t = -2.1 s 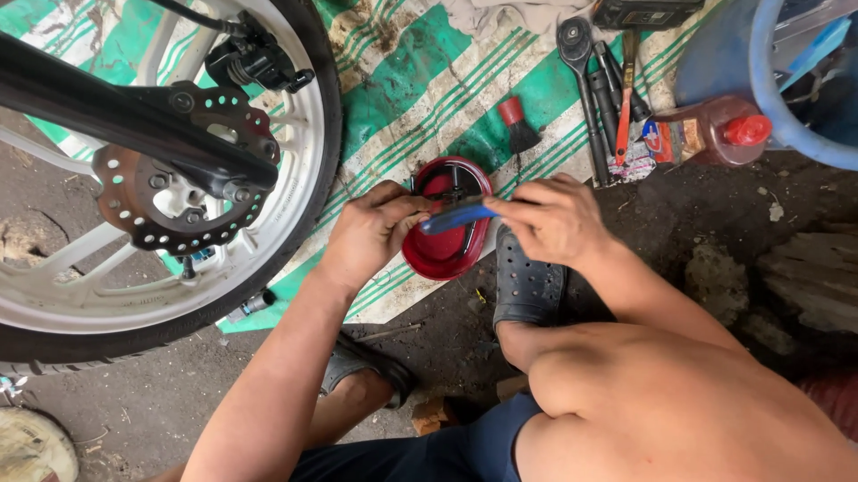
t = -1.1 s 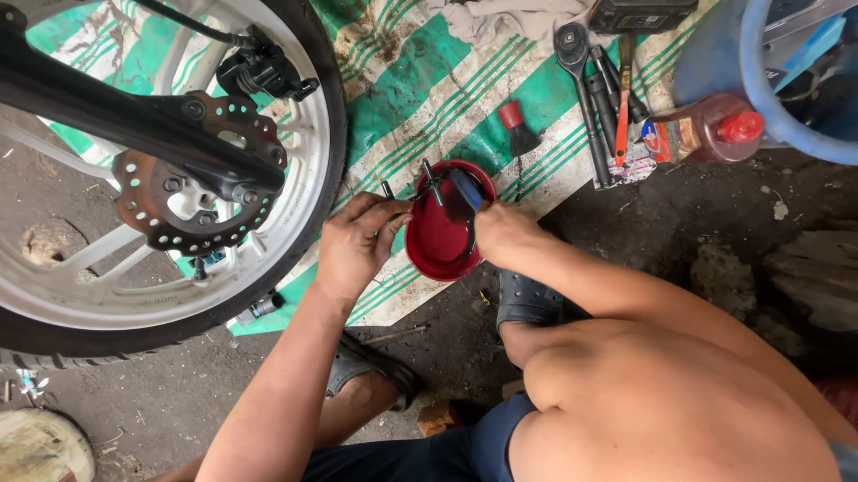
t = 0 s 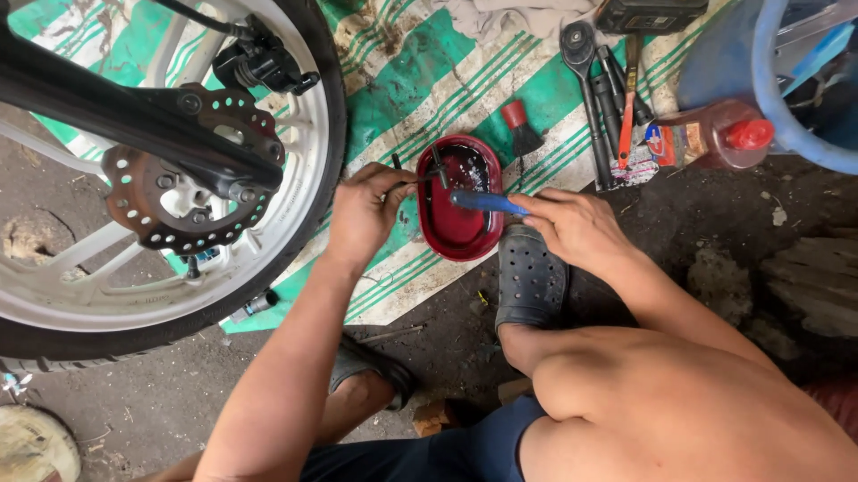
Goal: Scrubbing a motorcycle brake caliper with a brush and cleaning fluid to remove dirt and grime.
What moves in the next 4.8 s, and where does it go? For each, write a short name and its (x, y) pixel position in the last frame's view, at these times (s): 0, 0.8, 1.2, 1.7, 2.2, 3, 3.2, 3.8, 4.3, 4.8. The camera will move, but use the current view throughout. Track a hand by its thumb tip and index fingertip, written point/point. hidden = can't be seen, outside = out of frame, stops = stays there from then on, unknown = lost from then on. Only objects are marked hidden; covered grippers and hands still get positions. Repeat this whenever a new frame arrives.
blue-handled wire brush: (501, 204) (485, 193) (478, 193) (481, 198) (481, 206) (487, 207) (484, 205) (487, 221) (494, 224) (508, 207)
black metal caliper bracket: (421, 179) (424, 182) (414, 187) (418, 202) (425, 201) (428, 209) (425, 206) (437, 207) stops
left hand: (416, 185)/(417, 181) (414, 191)/(421, 191) (407, 190)/(408, 188) (389, 190)/(391, 189) (401, 197)/(405, 196) (404, 199)/(407, 196) (397, 198)/(404, 195) (397, 186)/(429, 189) (443, 205)/(440, 196) (442, 223)/(413, 181)
right hand: (530, 219)/(511, 196) (507, 198)/(491, 188) (496, 200)/(483, 188) (494, 208)/(484, 190) (494, 221)/(484, 203) (506, 224)/(492, 211) (511, 220)/(497, 208) (509, 238)/(495, 222) (512, 240)/(499, 220) (519, 231)/(514, 204)

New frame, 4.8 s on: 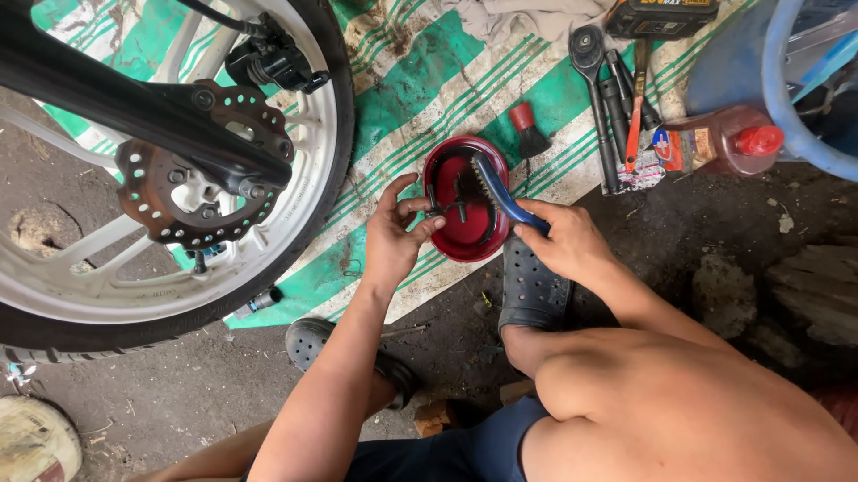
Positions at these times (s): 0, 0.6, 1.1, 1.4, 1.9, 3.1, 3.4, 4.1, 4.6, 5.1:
blue-handled wire brush: (512, 208) (493, 202) (504, 206) (497, 200) (471, 195) (478, 213) (489, 186) (471, 199) (494, 207) (500, 210)
black metal caliper bracket: (444, 208) (461, 219) (461, 236) (441, 235) (413, 221) (432, 199) (432, 201) (431, 208) (431, 208) (425, 202)
left hand: (445, 223)/(417, 180) (476, 223)/(465, 197) (438, 219)/(431, 201) (418, 231)/(410, 207) (403, 234)/(391, 207) (416, 210)/(405, 197) (420, 209)/(412, 192) (419, 212)/(410, 194) (412, 214)/(404, 197) (406, 207)/(399, 190)
right hand: (522, 232)/(518, 206) (486, 228)/(489, 221) (513, 240)/(506, 226) (509, 225)/(508, 215) (482, 219)/(490, 216) (491, 237)/(485, 211) (500, 223)/(505, 204) (501, 219)/(488, 202) (523, 224)/(508, 206) (526, 239)/(516, 219)

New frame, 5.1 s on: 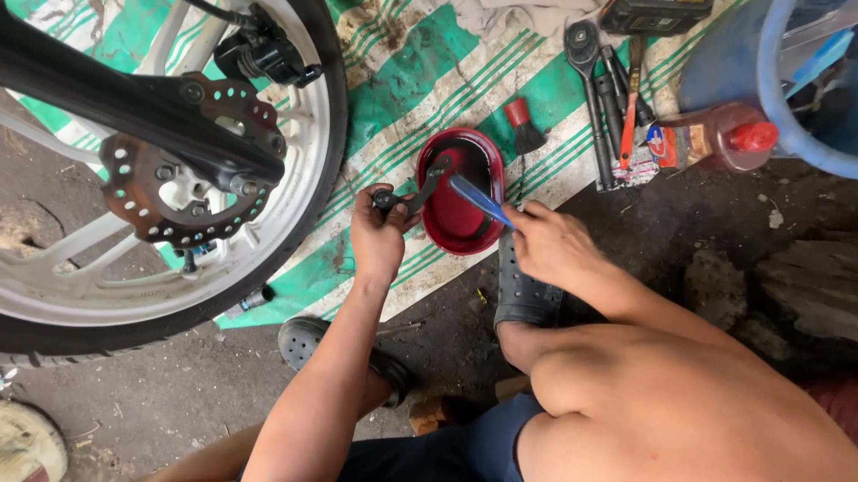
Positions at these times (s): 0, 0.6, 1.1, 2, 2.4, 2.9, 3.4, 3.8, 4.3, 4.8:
blue-handled wire brush: (491, 208) (493, 183) (475, 163) (470, 222) (467, 189) (458, 193) (478, 197) (486, 195) (503, 202) (511, 180)
black metal caliper bracket: (416, 201) (420, 199) (441, 192) (431, 191) (412, 191) (410, 204) (414, 204) (415, 204) (405, 196) (405, 197)
left hand: (397, 206)/(389, 189) (402, 209)/(388, 194) (421, 201)/(408, 191) (418, 199)/(402, 189) (392, 198)/(390, 183) (394, 203)/(400, 183) (397, 202)/(400, 184) (394, 202)/(397, 183) (382, 198)/(378, 179) (380, 199)/(373, 181)
right hand: (518, 237)/(508, 216) (494, 217)/(493, 189) (479, 209)/(477, 180) (489, 244)/(478, 219) (482, 225)/(483, 201) (498, 210)/(478, 194) (504, 218)/(491, 199) (516, 211)/(503, 197) (524, 228)/(512, 208) (518, 210)/(511, 174)

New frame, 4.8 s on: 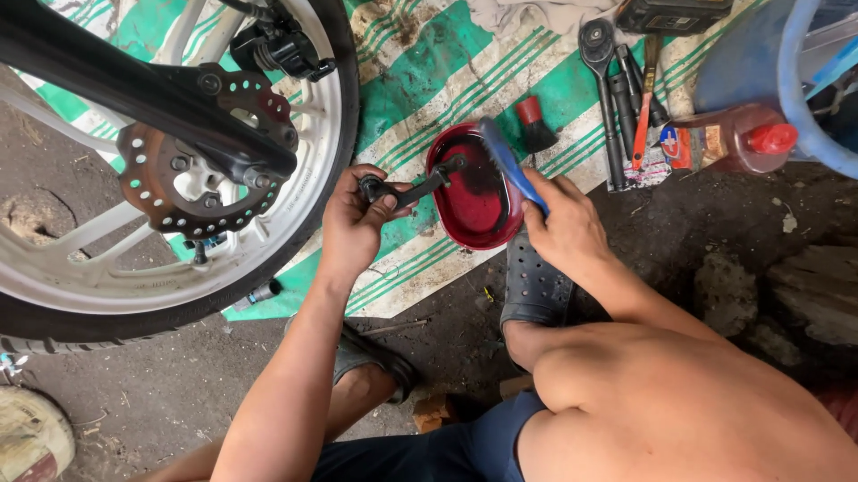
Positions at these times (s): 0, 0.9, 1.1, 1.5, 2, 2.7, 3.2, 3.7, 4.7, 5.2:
blue-handled wire brush: (519, 179) (455, 197) (483, 190) (459, 202) (484, 200) (506, 221) (486, 181) (471, 181) (484, 199) (501, 191)
black metal caliper bracket: (413, 193) (417, 184) (425, 188) (428, 203) (432, 208) (438, 185) (428, 180) (446, 135) (461, 119) (448, 137)
left hand: (389, 195)/(382, 176) (408, 204)/(399, 171) (409, 206)/(399, 171) (422, 221)/(418, 179) (424, 225)/(425, 186) (393, 184)/(408, 178) (385, 189)/(402, 184) (407, 156)/(420, 164) (435, 143)/(445, 147) (382, 150)/(409, 154)
right hand: (525, 209)/(520, 173) (490, 221)/(475, 204) (517, 217)/(502, 198) (509, 210)/(489, 202) (525, 216)/(508, 207) (532, 245)/(514, 230) (496, 214)/(498, 190) (495, 213)/(483, 189) (501, 225)/(487, 204) (518, 219)/(526, 209)

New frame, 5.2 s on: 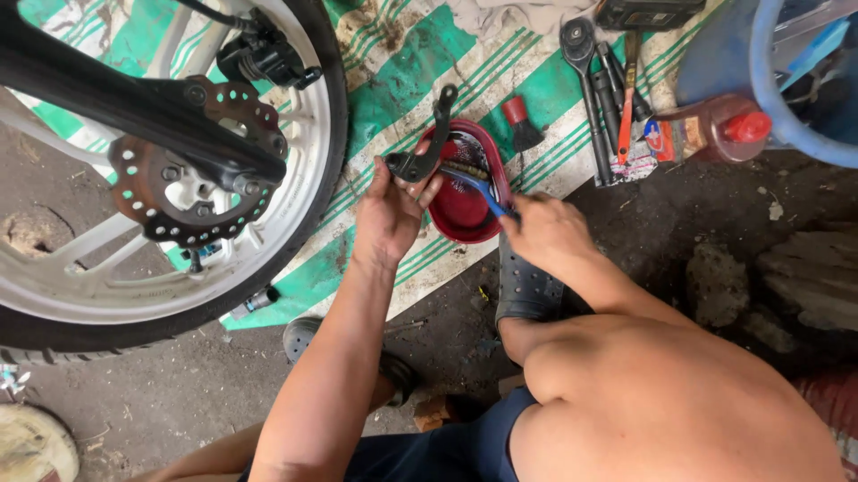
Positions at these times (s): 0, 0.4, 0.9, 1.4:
blue-handled wire brush: (488, 197) (511, 217) stops
black metal caliper bracket: (434, 147) (416, 195) (461, 221) (471, 222)
plastic bottle with red cap: (717, 130) (717, 130) (747, 173) (697, 332)
left hand: (371, 161)/(397, 165) (370, 170)/(391, 180) (439, 194)/(446, 174) (466, 204)/(480, 183)
right hand: (506, 224)/(515, 214) (653, 160)/(719, 157) (682, 170)/(746, 150) (716, 308)/(750, 231)

